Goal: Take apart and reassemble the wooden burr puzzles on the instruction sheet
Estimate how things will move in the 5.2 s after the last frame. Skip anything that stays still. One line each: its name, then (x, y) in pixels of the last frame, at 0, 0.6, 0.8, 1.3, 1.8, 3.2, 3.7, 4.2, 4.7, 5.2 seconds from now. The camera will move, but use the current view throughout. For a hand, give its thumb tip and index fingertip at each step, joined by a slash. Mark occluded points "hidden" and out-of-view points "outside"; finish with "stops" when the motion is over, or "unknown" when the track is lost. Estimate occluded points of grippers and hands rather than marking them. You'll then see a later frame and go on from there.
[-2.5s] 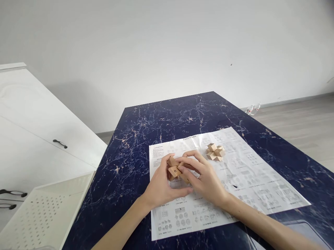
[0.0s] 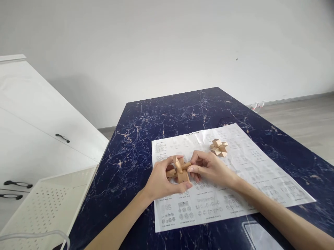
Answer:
flat slotted wooden piece marked 1: (183, 176) (182, 175) (182, 175) (183, 172) (183, 173) (163, 153) (160, 150) (159, 152) (156, 151) (156, 151)
flat slotted wooden piece marked 2: (178, 165) (177, 165) (177, 165) (177, 162) (177, 163) (181, 172) (185, 160) (185, 160) (182, 165) (179, 166)
flat notched wooden piece marked 3: (177, 170) (175, 171) (176, 170) (176, 169) (175, 169) (175, 173) (179, 161) (179, 161) (178, 165) (180, 165)
left hand: (192, 185)/(185, 160) (190, 184)/(183, 162) (190, 183)/(183, 161) (190, 183)/(182, 154) (190, 183)/(182, 156) (170, 156)/(162, 143) (168, 155)/(156, 143) (167, 155)/(153, 142) (183, 168)/(174, 150) (186, 169)/(180, 162)
right hand: (187, 168)/(195, 170) (186, 165)/(194, 171) (185, 165)/(193, 171) (187, 162)/(193, 169) (186, 163)/(193, 169) (185, 164)/(192, 172) (192, 152)/(194, 161) (191, 152)/(194, 162) (189, 158)/(192, 165) (186, 162)/(190, 169)

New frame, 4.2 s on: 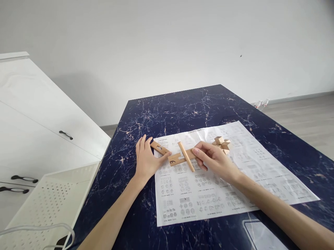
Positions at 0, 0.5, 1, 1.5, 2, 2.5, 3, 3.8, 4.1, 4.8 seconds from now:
flat slotted wooden piece marked 2: (186, 156) (183, 161) (180, 163) (180, 162) (179, 160) (176, 160) (175, 159) (177, 159) (171, 156) (163, 151)
flat notched wooden piece marked 3: (181, 158) (179, 161) (182, 161) (183, 160) (184, 158) (184, 157) (186, 155) (186, 155) (185, 153) (185, 149)
left hand: (169, 151)/(155, 139) (185, 165)/(176, 147) (187, 165)/(182, 158) (186, 163)/(181, 157) (186, 161)/(181, 158) (183, 158)/(179, 159) (179, 155)/(177, 157) (170, 153)/(182, 149) (168, 150)/(177, 151) (164, 146)/(167, 150)
right hand: (193, 149)/(196, 159) (191, 155)/(194, 162) (188, 158)/(191, 165) (190, 155)/(193, 163) (191, 154)/(193, 161) (191, 153)/(194, 162) (194, 150)/(196, 158) (193, 149)/(198, 161) (193, 147)/(200, 160) (196, 144)/(199, 154)

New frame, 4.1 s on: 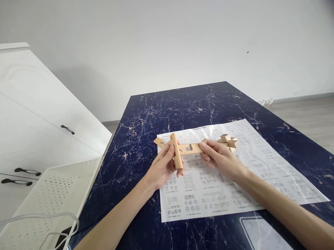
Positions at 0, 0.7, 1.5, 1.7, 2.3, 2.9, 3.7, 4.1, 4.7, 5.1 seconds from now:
flat slotted wooden piece marked 2: (176, 152) (168, 147) (158, 148) (157, 150) (162, 153) hidden hidden hidden hidden hidden
flat notched wooden piece marked 3: (190, 149) (191, 145) (191, 146) (191, 146) (190, 147) (185, 150) (183, 150) (181, 147) (166, 138) (160, 136)
left hand: (175, 146)/(183, 147) (169, 141)/(172, 146) (152, 136)/(150, 136) (150, 140)/(149, 140) (154, 143)/(152, 145) (180, 153)/(185, 146) (178, 154)/(181, 145) (182, 157)/(186, 148) (176, 152)/(179, 143) (173, 150)/(176, 142)
right hand: (200, 143)/(206, 157) (202, 140)/(205, 151) (200, 143)/(203, 152) (200, 143)/(203, 153) (199, 144)/(202, 153) (193, 150)/(195, 156) (192, 154)/(191, 149) (196, 157)/(191, 151) stops

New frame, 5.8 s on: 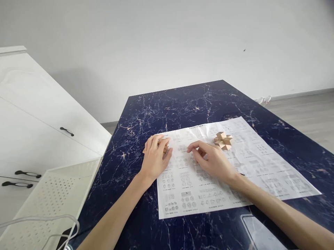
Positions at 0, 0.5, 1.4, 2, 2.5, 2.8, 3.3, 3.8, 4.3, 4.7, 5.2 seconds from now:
chunky wooden burr puzzle: (223, 141) (218, 140) (204, 147) (189, 156) (183, 148) (180, 147) (181, 153) (182, 157) stops
left hand: (170, 148)/(171, 141) (179, 156)/(183, 158) (181, 159)/(184, 156) (183, 159)/(184, 155) (177, 149)/(177, 144) (175, 145)/(174, 140) (192, 170)/(183, 139) (191, 171)/(186, 147) (190, 171)/(188, 147) (188, 167)/(189, 147) (188, 165)/(186, 143)
right hand: (195, 151)/(190, 152) (215, 135)/(210, 129) (200, 144)/(194, 139) (191, 159)/(185, 150) (192, 149)/(192, 154) (187, 152)/(188, 159) (187, 159)/(188, 168) (189, 150)/(198, 165) (189, 151)/(201, 164) (188, 150)/(201, 164) (190, 154)/(193, 162)

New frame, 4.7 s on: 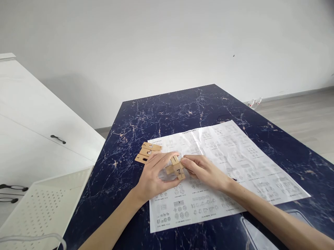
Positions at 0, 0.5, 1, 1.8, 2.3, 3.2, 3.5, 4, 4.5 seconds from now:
chunky wooden burr puzzle: (176, 167) (174, 165) (174, 168) (173, 166) (172, 165) (172, 159) (176, 158) (174, 159) (173, 160)
left hand: (180, 175)/(180, 155) (180, 174)/(176, 152) (181, 177)/(177, 154) (183, 186)/(178, 154) (180, 180)/(176, 156) (180, 165)/(167, 161) (170, 156)/(170, 162) (169, 154)/(169, 166) (175, 164)/(169, 167)
right hand: (179, 159)/(193, 172) (180, 163)/(185, 171) (180, 164)/(194, 174) (181, 167)/(192, 175) (180, 165)/(189, 173) (180, 155)/(180, 162) (179, 152)/(181, 161) (178, 154)/(181, 162) (179, 157)/(186, 163)

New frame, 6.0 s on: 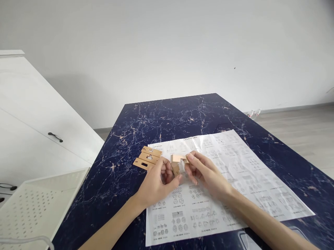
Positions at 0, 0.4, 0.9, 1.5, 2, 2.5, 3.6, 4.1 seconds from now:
chunky wooden burr puzzle: (176, 169) (177, 174) (172, 168) (171, 167) (170, 168) (171, 173) stops
notched wooden block: (181, 158) (181, 156) (185, 164) (185, 172) stops
left hand: (182, 176)/(171, 174) (185, 183)/(182, 172) (175, 171)/(175, 170) (171, 169)/(172, 168) (172, 168)/(172, 172) (171, 165)/(173, 172) (173, 166)/(177, 167) (172, 166)/(174, 163)
right hand: (188, 154)/(191, 167) (187, 154)/(189, 159) (184, 163)/(182, 165) (182, 170)/(180, 156) (173, 185)/(174, 164) (175, 183)/(175, 160) (174, 185)/(173, 160) (178, 179)/(175, 158)

